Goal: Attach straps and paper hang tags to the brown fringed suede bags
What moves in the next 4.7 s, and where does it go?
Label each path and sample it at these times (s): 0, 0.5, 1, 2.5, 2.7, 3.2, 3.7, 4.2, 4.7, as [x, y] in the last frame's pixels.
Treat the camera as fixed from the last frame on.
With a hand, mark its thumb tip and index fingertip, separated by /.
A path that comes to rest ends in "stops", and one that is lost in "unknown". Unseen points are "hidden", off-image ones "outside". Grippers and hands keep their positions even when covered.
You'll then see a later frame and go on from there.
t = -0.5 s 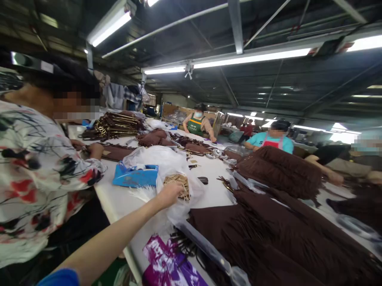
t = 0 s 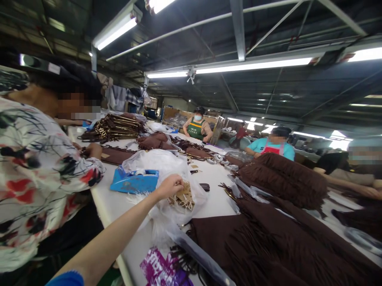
brown fringed suede bag: [304, 253] [304, 253] [304, 253] [304, 253] [304, 253] [304, 253] [304, 253] [304, 253] outside
brown paper hang tag: [184, 191] [250, 247] outside [261, 273] [287, 278] [299, 281] outside outside outside
brown paper hang tag: [184, 191] [255, 249] outside [229, 243] [190, 180] [196, 194] hidden hidden hidden
left hand: [181, 188]/[181, 189] [251, 237]/[239, 235] outside [217, 238]/[204, 250] [187, 186]/[180, 195] outside/[263, 275] outside outside outside

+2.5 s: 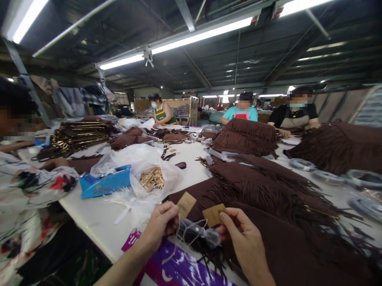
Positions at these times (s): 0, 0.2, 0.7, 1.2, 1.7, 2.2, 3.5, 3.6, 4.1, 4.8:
brown fringed suede bag: [284, 246] [284, 246] [284, 246] [284, 246] [284, 246] [305, 265] [301, 272] [302, 271] [295, 268] [286, 265]
brown paper hang tag: [214, 215] [231, 211] [236, 210] [262, 221] [239, 263] [281, 284] hidden hidden hidden hidden
brown paper hang tag: [186, 204] [149, 165] [155, 175] hidden hidden hidden hidden hidden hidden hidden
left hand: [177, 204]/[172, 217] [149, 171]/[146, 181] [214, 238]/[217, 217] [210, 230]/[206, 235] [225, 240]/[226, 249] [215, 244]/[214, 242] [206, 242]/[211, 248] [205, 243]/[210, 248] [207, 249]/[212, 252] [210, 243]/[211, 251]
right hand: [220, 213]/[220, 215] [236, 209]/[236, 209] [244, 208]/[242, 207] [266, 213]/[261, 211] [238, 251]/[238, 259] [266, 249]/[269, 260] [229, 241]/[227, 248] [229, 242]/[227, 248] [222, 248]/[214, 245] [224, 259]/[221, 262]

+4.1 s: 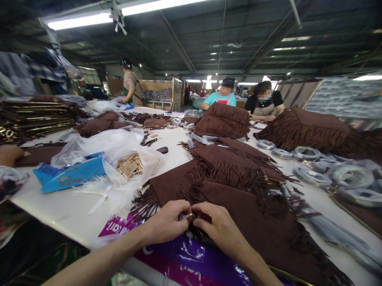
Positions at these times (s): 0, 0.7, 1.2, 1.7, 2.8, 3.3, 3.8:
brown fringed suede bag: [254, 225] [247, 224] [254, 216] stops
left hand: [185, 222]/[190, 224] [188, 216]/[189, 223] [189, 197]/[190, 200] [192, 208]/[193, 214] [190, 208]/[190, 208] [185, 200]/[183, 199] [180, 194]/[177, 194]
right hand: [198, 219]/[191, 218] [200, 228]/[197, 230] [193, 205]/[193, 213] [196, 202]/[199, 213] [200, 207]/[200, 213] [213, 234]/[201, 227] [216, 235]/[203, 228]

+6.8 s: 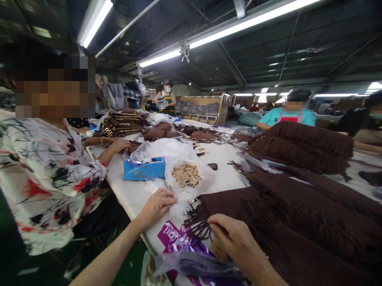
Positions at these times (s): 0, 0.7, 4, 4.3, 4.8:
brown paper hang tag: [218, 249] [220, 239] stops
right hand: [213, 223]/[207, 228] [296, 248]/[293, 257] unknown

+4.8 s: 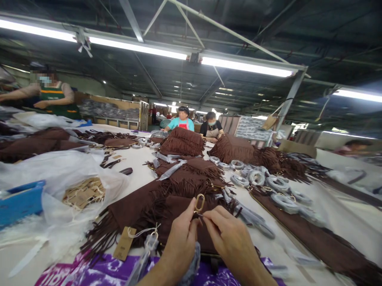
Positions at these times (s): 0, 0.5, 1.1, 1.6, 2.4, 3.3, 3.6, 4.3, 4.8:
brown fringed suede bag: [200, 226] [200, 226] [200, 226] [207, 224] [201, 221] [204, 219] [204, 221] [206, 222] [203, 220]
plastic-wrapped coiled strap with gold clasp: [193, 262] [200, 259] [225, 268] outside outside [208, 280] [198, 273] [200, 279] [200, 281]
left hand: [196, 220]/[198, 198] [206, 225]/[221, 222] [245, 226]/[239, 233] [215, 252]/[215, 236] [197, 240]/[194, 239] [190, 208]/[188, 212] [174, 216]/[180, 218] [172, 225]/[179, 227] [176, 225]/[178, 224]
right hand: [206, 217]/[201, 226] [206, 226]/[209, 198] [249, 232]/[243, 221] [273, 247]/[269, 254] [232, 262]/[242, 285] [182, 230]/[187, 242] [183, 222]/[186, 234] [184, 228]/[189, 244] [187, 230]/[188, 242]

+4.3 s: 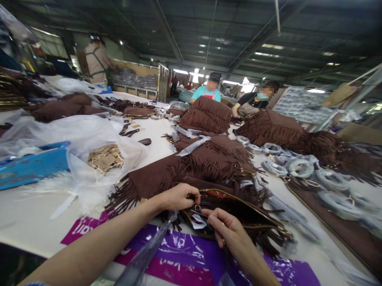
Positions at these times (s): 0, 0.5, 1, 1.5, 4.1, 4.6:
brown fringed suede bag: [233, 211] [231, 208] [231, 210] [232, 210] [204, 197] hidden
plastic-wrapped coiled strap with gold clasp: [226, 276] [224, 273] [221, 268] [223, 269] hidden hidden
left hand: [191, 204]/[199, 207] [195, 204]/[198, 204] [190, 208]/[194, 208] [193, 202]/[193, 205] [202, 191]/[199, 192] unknown
right hand: [207, 213]/[210, 228] [209, 214]/[209, 224] [205, 212]/[205, 224] [207, 211]/[204, 212] [202, 178]/[196, 182] unknown

